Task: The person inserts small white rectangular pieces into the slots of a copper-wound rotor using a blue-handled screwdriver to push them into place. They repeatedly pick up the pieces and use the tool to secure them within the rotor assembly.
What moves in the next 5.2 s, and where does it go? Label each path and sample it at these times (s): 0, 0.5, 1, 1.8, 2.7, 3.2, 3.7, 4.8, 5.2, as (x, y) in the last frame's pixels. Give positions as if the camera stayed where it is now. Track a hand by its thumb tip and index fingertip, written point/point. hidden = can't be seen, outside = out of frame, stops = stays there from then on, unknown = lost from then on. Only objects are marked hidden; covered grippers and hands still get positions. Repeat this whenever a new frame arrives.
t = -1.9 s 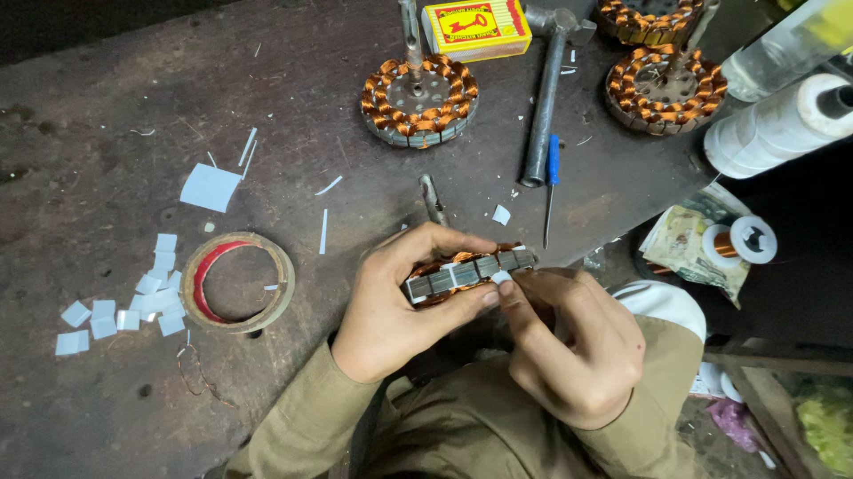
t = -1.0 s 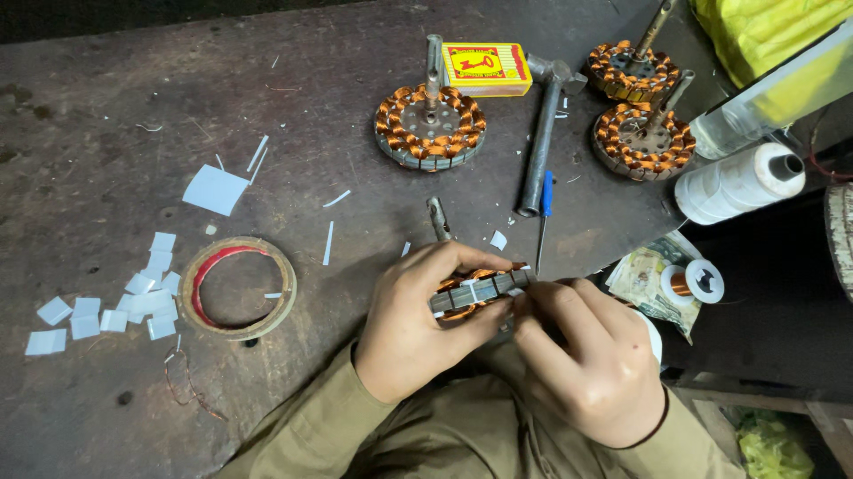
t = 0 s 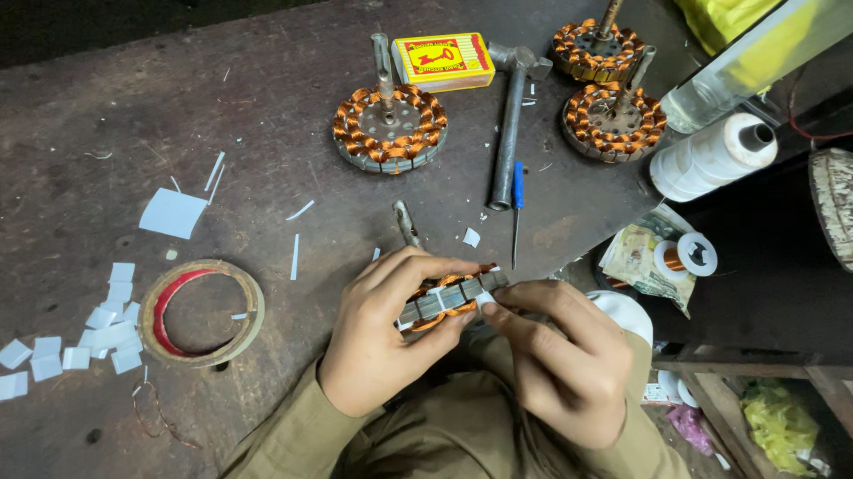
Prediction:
copper-wound rotor with shaft: (450, 298) (452, 296) (453, 297) (464, 305) (461, 306) (457, 297) (458, 300) (462, 290) (471, 309)
small white rectangular piece: (485, 299) (485, 299) (488, 297) (501, 314) (498, 305) (491, 297) (492, 301) (534, 279) (507, 264)
left hand: (462, 313)/(468, 268) (459, 314)/(470, 267) (466, 316)/(471, 264) (489, 323)/(477, 278) (487, 322)/(479, 276) (473, 321)/(475, 270) (474, 314)/(475, 268) (479, 304)/(460, 244) (468, 310)/(456, 266)
right hand: (516, 341)/(496, 306) (510, 349)/(495, 307) (505, 346)/(499, 305) (534, 345)/(528, 319) (522, 360)/(513, 309) (491, 345)/(496, 309) (515, 340)/(505, 303) (551, 286)/(562, 274) (520, 276)/(533, 266)

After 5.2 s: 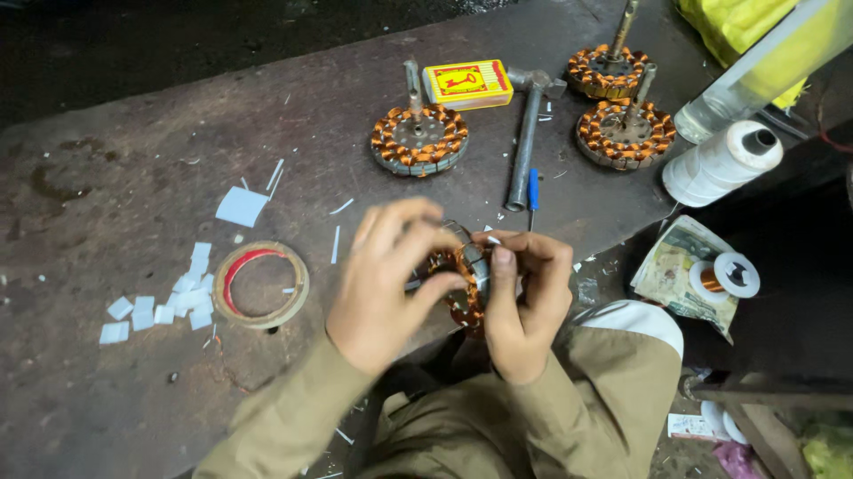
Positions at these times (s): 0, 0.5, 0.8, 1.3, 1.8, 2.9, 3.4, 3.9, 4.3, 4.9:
copper-wound rotor with shaft: (461, 277) (480, 272) (485, 265) (496, 260) (490, 263) (467, 266) (464, 265) (474, 267) stops
small white rectangular piece: (493, 241) (516, 208) (526, 202) (551, 194) (540, 227) (492, 266) (491, 274) (505, 284) (508, 284) (505, 276)
left hand: (459, 278)/(448, 238) (481, 258)/(459, 232) (489, 247)/(475, 215) (498, 244)/(481, 217) (490, 240)/(471, 210) (470, 278)/(463, 259) (462, 285)/(472, 262) (475, 283)/(482, 265) stops
right hand: (504, 251)/(515, 242) (530, 214)/(539, 209) (534, 210)/(551, 213) (560, 203)/(576, 206) (545, 237)/(561, 237) (521, 287)/(508, 268) (513, 299)/(509, 274) (524, 305)/(521, 284) (527, 304)/(527, 284) (512, 318)/(514, 273)

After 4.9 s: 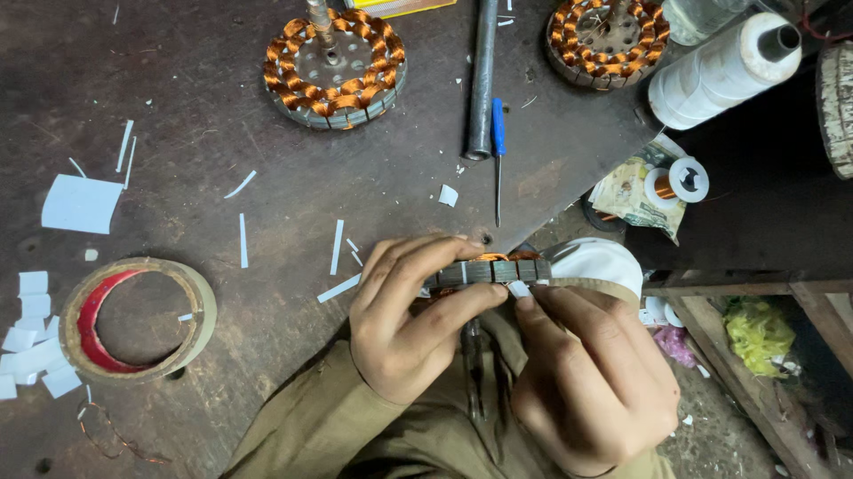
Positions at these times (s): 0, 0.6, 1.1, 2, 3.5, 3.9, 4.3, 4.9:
small white rectangular piece: (520, 289) (511, 275) (503, 274) (520, 284) (545, 290) (530, 286) (562, 277) (538, 290)
left hand: (465, 293)/(493, 279) (461, 291)/(481, 277) (458, 289)/(456, 246) (471, 293)/(484, 261) (490, 285)/(483, 243) (489, 288)/(484, 243) (490, 290)/(482, 249) (494, 295)/(488, 259)
right hand: (533, 345)/(537, 291) (522, 301)/(516, 287) (531, 327)/(515, 291) (526, 333)/(524, 293) (571, 299)/(576, 290) (561, 318)/(561, 298) (601, 294)/(606, 279) (592, 314)/(576, 292)

